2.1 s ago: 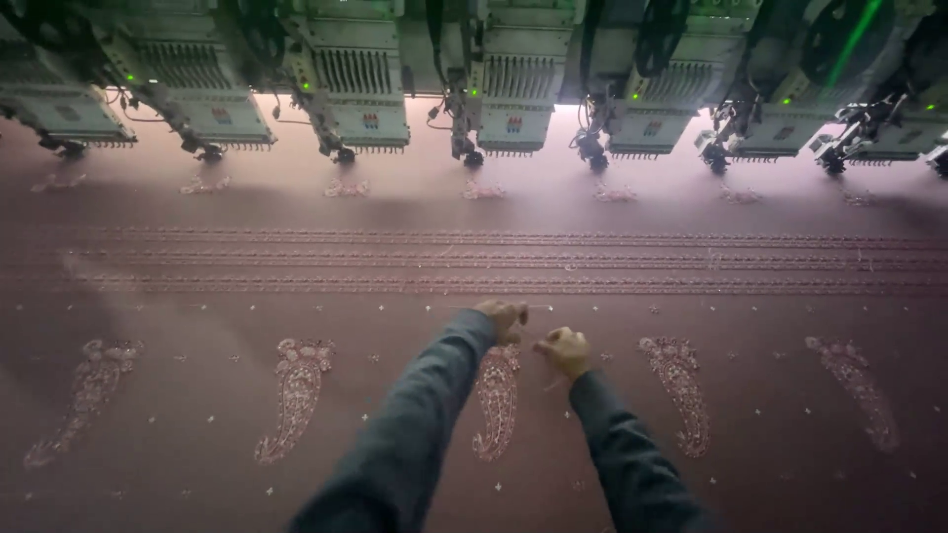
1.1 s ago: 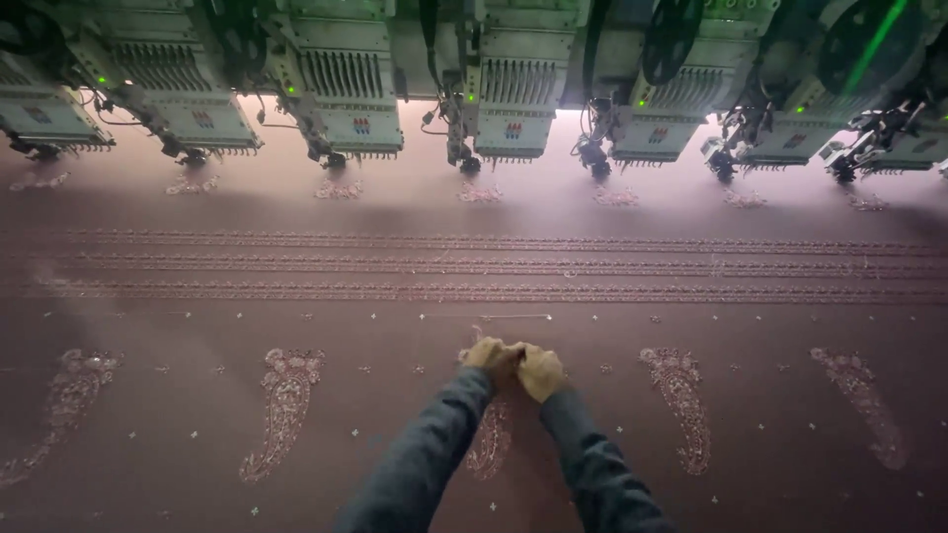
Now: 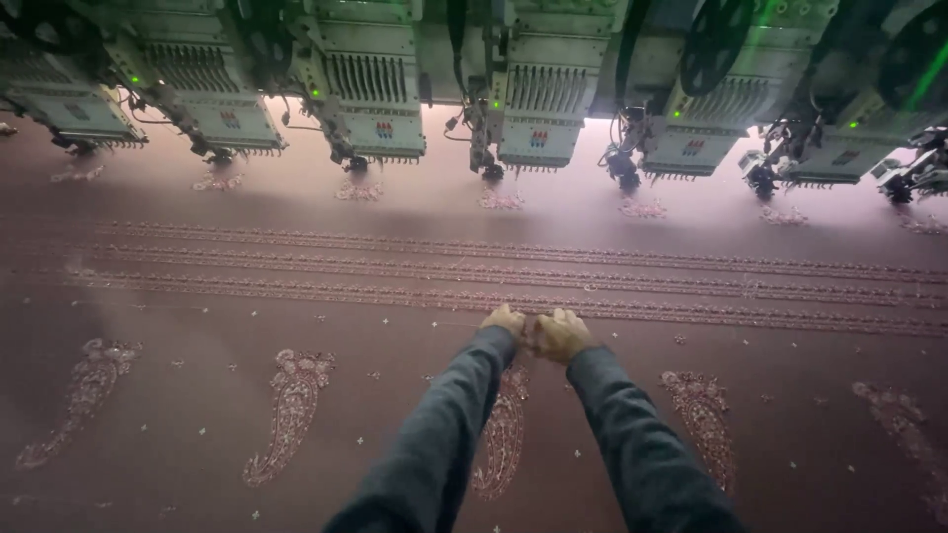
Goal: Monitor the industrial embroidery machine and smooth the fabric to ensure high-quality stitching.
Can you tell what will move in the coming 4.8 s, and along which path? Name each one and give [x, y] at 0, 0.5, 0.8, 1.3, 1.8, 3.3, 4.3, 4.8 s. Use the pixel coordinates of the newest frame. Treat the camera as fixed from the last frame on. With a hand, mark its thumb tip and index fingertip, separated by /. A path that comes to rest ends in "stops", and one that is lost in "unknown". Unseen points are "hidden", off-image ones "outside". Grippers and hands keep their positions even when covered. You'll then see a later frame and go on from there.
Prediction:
bunch of loose pink embroidery threads: [544, 386] [553, 366] [558, 354] [548, 389] hidden [503, 333] [453, 513] hidden
left hand: [528, 344]/[525, 321] [531, 335]/[530, 326] [525, 358]/[524, 351] [437, 351]/[436, 349] [443, 345]/[435, 351] [454, 334]/[456, 340] [430, 470]/[431, 477] outside
right hand: [526, 350]/[535, 324] [539, 339]/[526, 324] [531, 355]/[519, 342] [481, 389]/[478, 390] [454, 338]/[472, 320] [452, 338]/[453, 341] outside outside

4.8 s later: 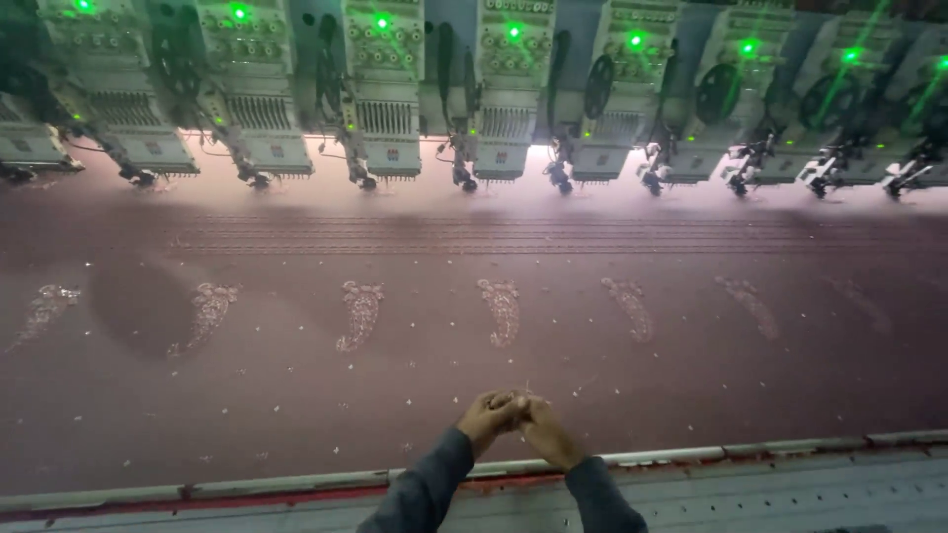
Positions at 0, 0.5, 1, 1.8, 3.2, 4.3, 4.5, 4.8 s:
left hand: [524, 402]/[535, 397] [540, 477]/[537, 469] outside outside outside [539, 443]/[518, 409] [547, 423]/[514, 392] [563, 401]/[536, 371]
right hand: [510, 415]/[492, 404] [547, 504]/[515, 478] outside outside outside [611, 455]/[618, 428] [606, 435]/[625, 408] [579, 410]/[604, 377]

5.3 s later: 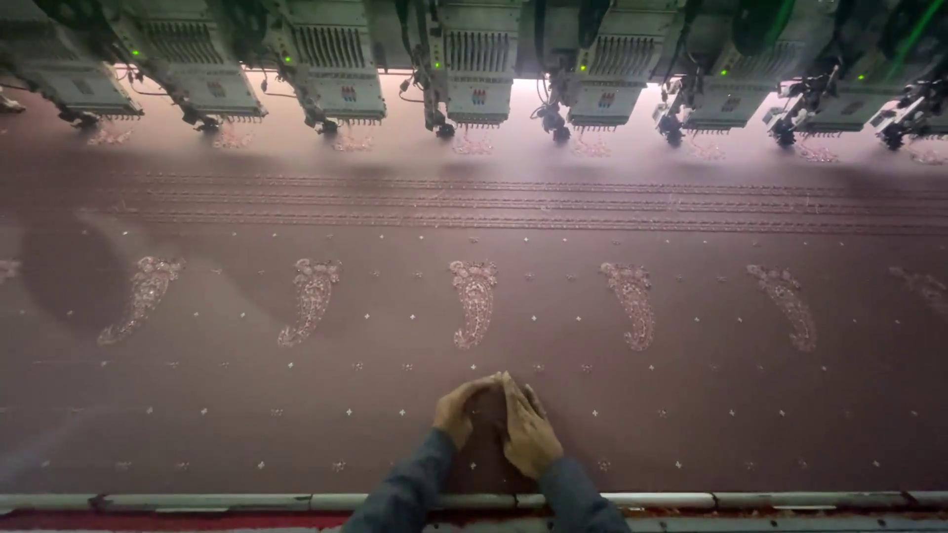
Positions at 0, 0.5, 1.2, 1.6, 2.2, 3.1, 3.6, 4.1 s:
left hand: [471, 409]/[495, 384] [491, 403]/[493, 374] [475, 397]/[487, 392] [472, 434]/[477, 428] [391, 514]/[402, 506] outside outside outside
right hand: [508, 433]/[502, 377] [529, 427]/[537, 377] [505, 433]/[503, 400] [476, 462]/[473, 449] outside/[395, 526] outside outside outside

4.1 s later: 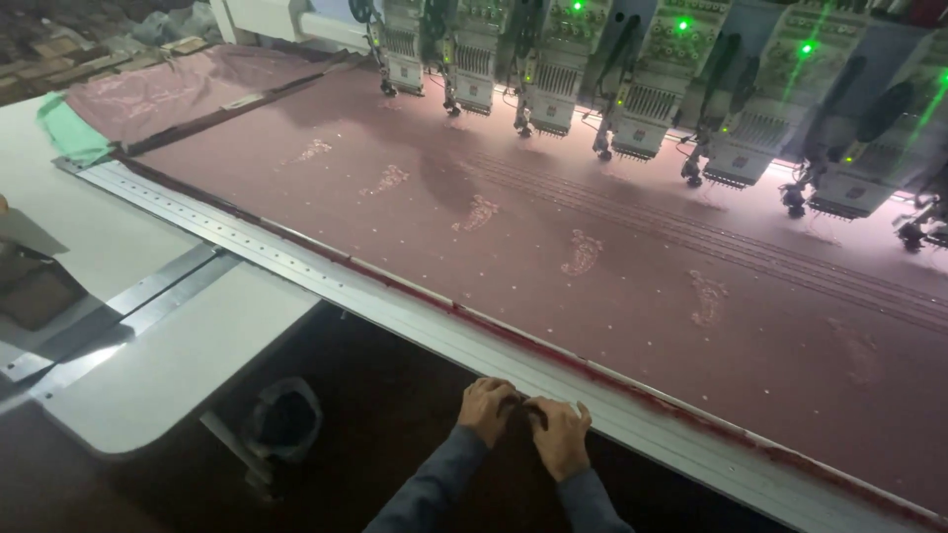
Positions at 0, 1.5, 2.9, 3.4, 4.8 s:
left hand: [512, 402]/[518, 400] [520, 331]/[524, 326] [537, 324]/[545, 327] [548, 329]/[552, 330] [526, 336]/[527, 337]
right hand: [532, 417]/[525, 406] [536, 327]/[534, 320] [549, 328]/[541, 326] [551, 329]/[541, 331] [531, 348]/[537, 333]

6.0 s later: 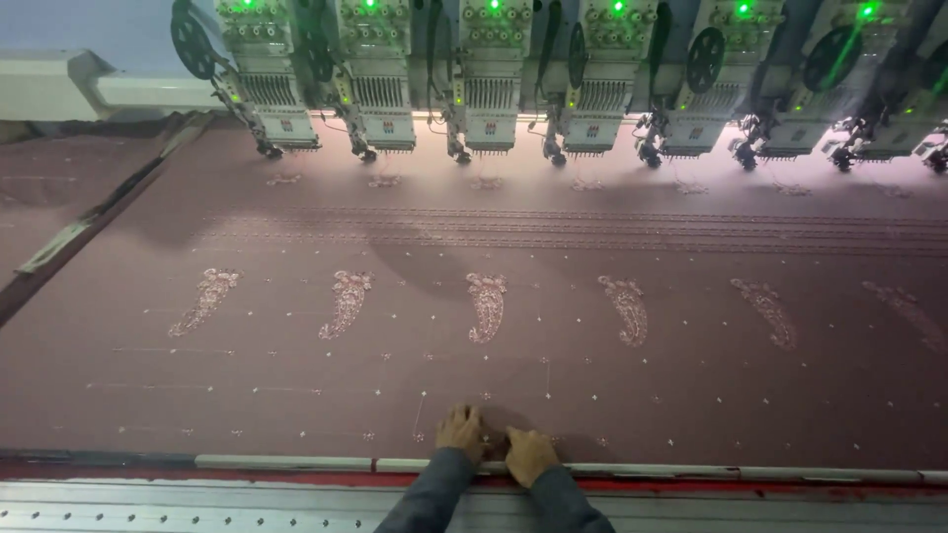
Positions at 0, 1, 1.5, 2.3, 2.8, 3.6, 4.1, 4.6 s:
left hand: [488, 447]/[479, 414] [464, 442]/[461, 432] [460, 449]/[465, 415] [468, 447]/[468, 441] [469, 446]/[472, 444] [492, 441]/[473, 447] [490, 467]/[492, 465] [480, 453]/[494, 455]
right hand: [515, 447]/[513, 445] [501, 447]/[498, 449] [505, 453]/[497, 448] [501, 447]/[494, 445] [500, 449]/[489, 450] [494, 448]/[492, 446] [517, 457]/[511, 462] [535, 442]/[530, 435]

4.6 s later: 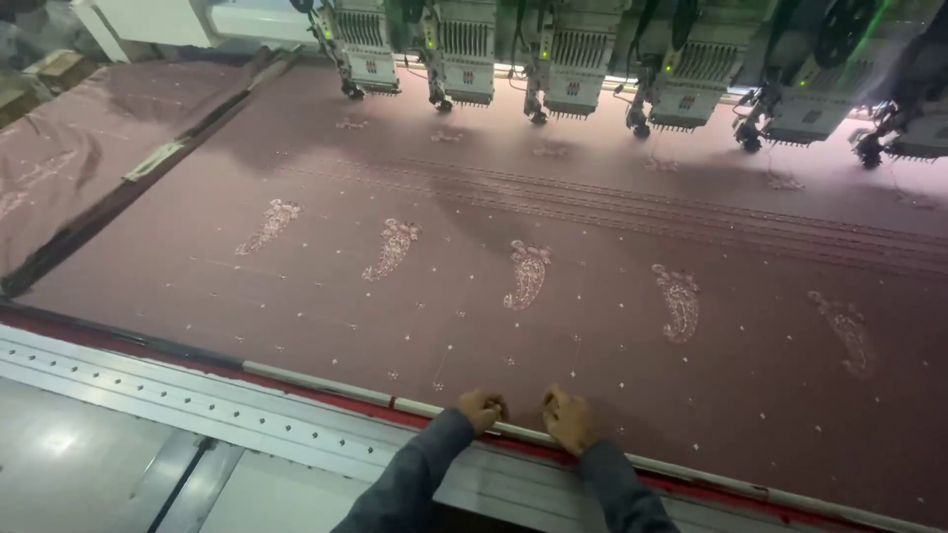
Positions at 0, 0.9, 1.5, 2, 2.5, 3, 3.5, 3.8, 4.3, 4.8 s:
left hand: [493, 410]/[506, 415] [486, 378]/[469, 363] [487, 373]/[484, 369] [492, 373]/[481, 376] [444, 344]/[433, 351] [468, 357]/[461, 360] [465, 350]/[462, 354] [470, 366]/[468, 370] [480, 373]/[475, 372] [520, 390]/[515, 389]
right hand: [549, 412]/[545, 405] [514, 383]/[535, 367] [520, 372]/[520, 366] [528, 383]/[524, 388] [491, 379]/[487, 369] [506, 385]/[500, 378] [488, 364]/[483, 356] [473, 336]/[471, 334] [483, 340]/[476, 335] [523, 360]/[515, 357]

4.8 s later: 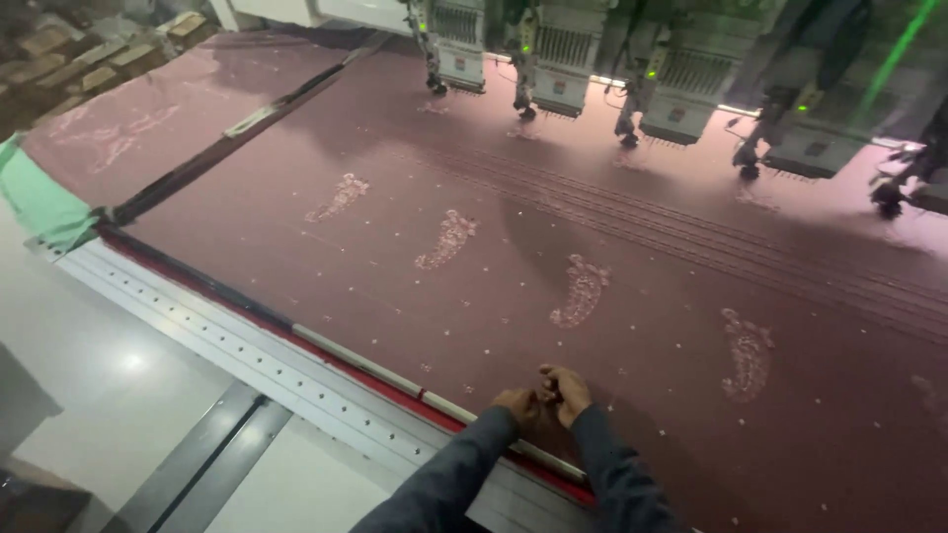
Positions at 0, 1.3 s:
left hand: [538, 404]/[534, 403] [511, 362]/[505, 356]
right hand: [546, 375]/[539, 370] [550, 382]/[549, 347]

